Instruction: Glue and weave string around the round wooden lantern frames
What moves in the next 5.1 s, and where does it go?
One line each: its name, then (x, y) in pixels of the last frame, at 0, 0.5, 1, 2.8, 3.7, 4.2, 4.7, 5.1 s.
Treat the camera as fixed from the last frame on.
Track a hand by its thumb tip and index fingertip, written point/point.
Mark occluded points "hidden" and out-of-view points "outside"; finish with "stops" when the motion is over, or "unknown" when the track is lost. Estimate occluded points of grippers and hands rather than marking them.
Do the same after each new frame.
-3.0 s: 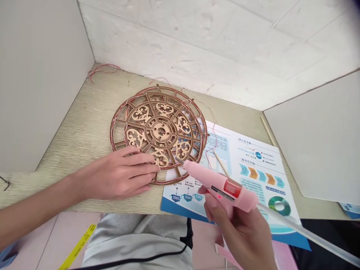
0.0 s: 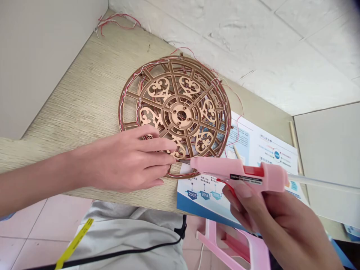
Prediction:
pink hot glue gun: (245, 177) (246, 178) (254, 183) hidden (292, 198) (308, 217) (329, 244) (281, 212)
round ornate wooden lantern frame: (181, 116) (181, 116) (181, 116) (184, 114) (184, 113) (187, 113) (193, 112) (190, 113)
left hand: (165, 177)/(165, 171) (164, 178)/(166, 171) (166, 177)/(165, 170) (168, 177)/(168, 167) (166, 175)/(166, 168) (168, 176)/(170, 169) (166, 173)/(173, 165) (165, 174)/(174, 162)
right hand: (229, 185)/(233, 210) (233, 186)/(241, 222) (238, 190)/(236, 213) unknown

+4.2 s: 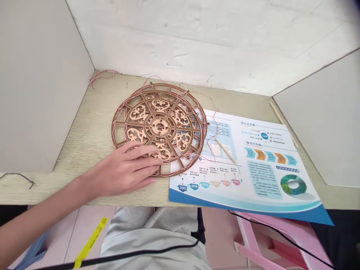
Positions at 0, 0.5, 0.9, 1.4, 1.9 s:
pink hot glue gun: (264, 183) (274, 198) (234, 183) (202, 182) (201, 180)
left hand: (156, 177)/(158, 171) (154, 174)/(159, 167) (154, 175)/(159, 165) (152, 175)/(154, 163) (150, 174)/(155, 164)

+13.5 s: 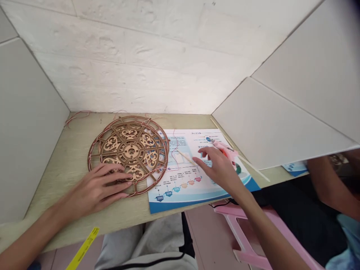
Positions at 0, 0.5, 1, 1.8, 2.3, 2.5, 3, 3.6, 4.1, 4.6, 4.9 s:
short pointed wooden stick: (187, 157) (188, 156) (153, 185) (144, 183) (144, 182) (146, 182) (144, 182) (141, 179) (145, 180) (142, 181) (142, 182)
right hand: (195, 156)/(200, 156) (192, 156)/(197, 160) (162, 202)/(152, 188) (154, 194)/(145, 184) (156, 193)/(146, 184) (156, 193)/(147, 184) (154, 194)/(144, 184) (151, 190)/(143, 184) (157, 190)/(149, 183) (154, 192)/(144, 184) (156, 193)/(144, 184)

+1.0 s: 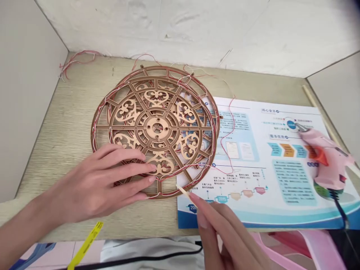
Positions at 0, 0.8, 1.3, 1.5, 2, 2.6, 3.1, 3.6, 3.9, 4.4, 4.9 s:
short pointed wooden stick: (191, 198) (174, 188) (175, 188) (178, 188) (173, 188) (170, 185) (177, 185) (171, 185) stops
right hand: (199, 221)/(187, 198) (186, 202)/(173, 184) (189, 203)/(175, 185) (189, 202)/(177, 186) (186, 202)/(172, 186) (185, 199)/(170, 186) (192, 198)/(179, 184) (187, 199)/(172, 184) (188, 200)/(171, 185) (191, 198)/(169, 185) (190, 196)/(172, 186)

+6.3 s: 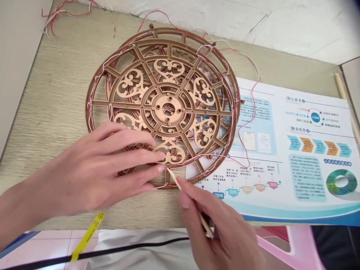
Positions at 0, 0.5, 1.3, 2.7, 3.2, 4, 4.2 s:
short pointed wooden stick: (188, 200) (200, 196) (177, 206) (178, 207) (177, 206) (214, 212) (226, 214)
left hand: (149, 181)/(160, 172) (150, 187)/(161, 172) (154, 187)/(158, 175) (151, 184)/(160, 175) stops
right hand: (186, 196)/(174, 180) (192, 183)/(181, 178) (174, 202)/(169, 187) (175, 204)/(170, 188) (174, 206)/(169, 189) unknown

